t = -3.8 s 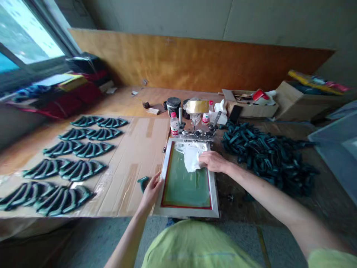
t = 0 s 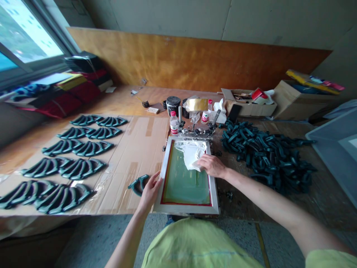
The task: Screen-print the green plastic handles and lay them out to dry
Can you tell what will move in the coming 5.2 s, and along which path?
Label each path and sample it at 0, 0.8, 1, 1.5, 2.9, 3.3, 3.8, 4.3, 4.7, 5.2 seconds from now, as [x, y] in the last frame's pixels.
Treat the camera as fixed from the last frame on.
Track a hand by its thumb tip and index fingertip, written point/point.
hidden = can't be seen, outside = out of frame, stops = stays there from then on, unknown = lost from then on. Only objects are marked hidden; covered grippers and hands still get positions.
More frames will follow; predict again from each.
screen printing frame with green mesh: [187, 177] [191, 124] [196, 123] stops
small squeegee: [199, 163] hidden hidden hidden [199, 125] stops
white wiping tissue: hidden hidden hidden hidden hidden [211, 172] [201, 175] [200, 175] [204, 176] [196, 187]
green plastic handle: hidden [195, 160] [181, 166] [170, 187] [191, 183] [200, 180] [187, 180] [184, 182] [183, 185] [186, 185]
left hand: [163, 178]/[161, 173] [150, 132]/[159, 134] [178, 172]/[182, 175] [173, 187]/[175, 192] [196, 181]/[195, 188] [203, 181]/[206, 178] [191, 181]/[195, 184] [188, 183]/[189, 183] [188, 186]/[188, 185] [195, 191]/[191, 188]
right hand: [199, 163]/[196, 165] [200, 163]/[199, 160] [188, 175]/[188, 172] [232, 170]/[229, 168] unknown

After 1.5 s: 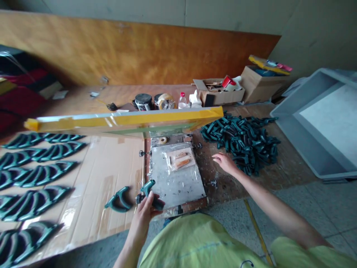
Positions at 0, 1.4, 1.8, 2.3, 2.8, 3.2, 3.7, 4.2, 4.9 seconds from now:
white wiping tissue: hidden hidden [189, 168] [179, 174] [176, 175] [181, 176] [173, 190] [163, 188] [175, 172]
green plastic handle: [151, 194] [174, 182] [180, 179] [166, 183] [164, 185] [164, 188] [167, 187] [169, 193] [169, 187]
left hand: [153, 193]/[158, 197] [178, 181]/[179, 187] [182, 179]/[187, 175] [171, 183]/[177, 183] [169, 185]/[171, 184] [170, 188]/[171, 186] [177, 191]/[174, 188] [178, 193]/[177, 193] [180, 190]/[178, 189]

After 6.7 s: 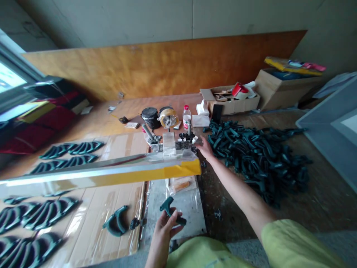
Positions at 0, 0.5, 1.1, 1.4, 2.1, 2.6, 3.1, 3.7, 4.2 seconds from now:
screen printing frame with green mesh: [126, 170] [126, 170] [126, 170] [126, 170] [126, 170] [158, 212] [167, 202] [169, 201] [163, 167]
small squeegee: [169, 143] [169, 143] [169, 143] [169, 143] [169, 143] [169, 143] [171, 180] [164, 188] [148, 160]
white wiping tissue: [195, 156] [197, 138] hidden hidden hidden hidden hidden hidden hidden
green plastic handle: [171, 211] [191, 195] [214, 188] stops
green plastic handle: hidden hidden hidden [214, 182] [158, 198] hidden hidden hidden [155, 200]
left hand: [177, 212]/[176, 210] [190, 208]/[187, 200] [159, 223]/[162, 215] [137, 224]/[141, 214] [68, 191]/[92, 173] [119, 220]/[127, 204] [134, 216]/[139, 203] [133, 217]/[136, 206] [69, 189]/[98, 180]

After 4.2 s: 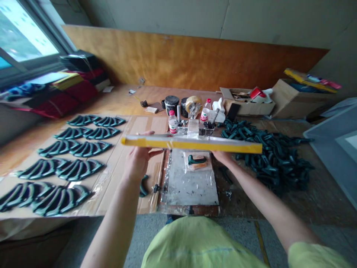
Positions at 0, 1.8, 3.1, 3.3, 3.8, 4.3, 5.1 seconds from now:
screen printing frame with green mesh: [191, 144] [163, 122] [187, 163] [187, 176] [187, 176] [187, 176] [192, 123]
small squeegee: [193, 128] [193, 128] [193, 128] [193, 128] [194, 154] [196, 161] hidden
green plastic handle: [196, 160] hidden hidden [129, 192] stops
green plastic handle: hidden [264, 183] hidden hidden hidden hidden [196, 160]

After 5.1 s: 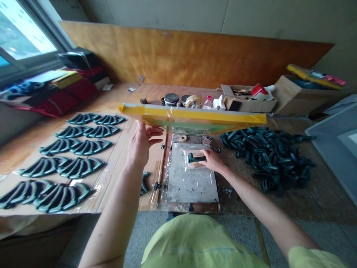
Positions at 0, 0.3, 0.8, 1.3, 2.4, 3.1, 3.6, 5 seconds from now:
screen printing frame with green mesh: [192, 121] [171, 120] [171, 120] [171, 120] [188, 163] [187, 174] [187, 174] [234, 151]
small squeegee: hidden hidden hidden hidden [195, 128] [198, 157] [198, 159] hidden
green plastic handle: [196, 158] [180, 167] [150, 182] [123, 196] hidden [123, 196] stops
green plastic handle: hidden hidden hidden [252, 161] hidden hidden hidden [120, 202]
left hand: [139, 119]/[156, 125] [178, 172]/[182, 175] unknown
right hand: [202, 159]/[201, 152] [185, 174]/[185, 172] [257, 175]/[251, 173] [255, 165]/[249, 162] [214, 146]/[212, 142] [204, 158]/[199, 161] [199, 160]/[195, 161] [232, 167]/[232, 163]

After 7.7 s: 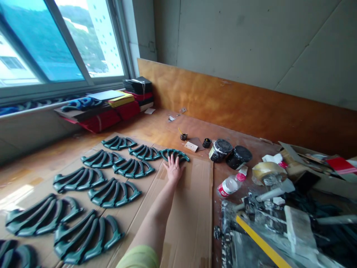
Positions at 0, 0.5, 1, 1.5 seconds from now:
screen printing frame with green mesh: [290, 249] [290, 249] [237, 246] [220, 257]
small squeegee: [300, 229] [300, 229] [300, 229] [288, 256]
left hand: [183, 166]/[178, 158] [205, 206]/[200, 197] outside outside

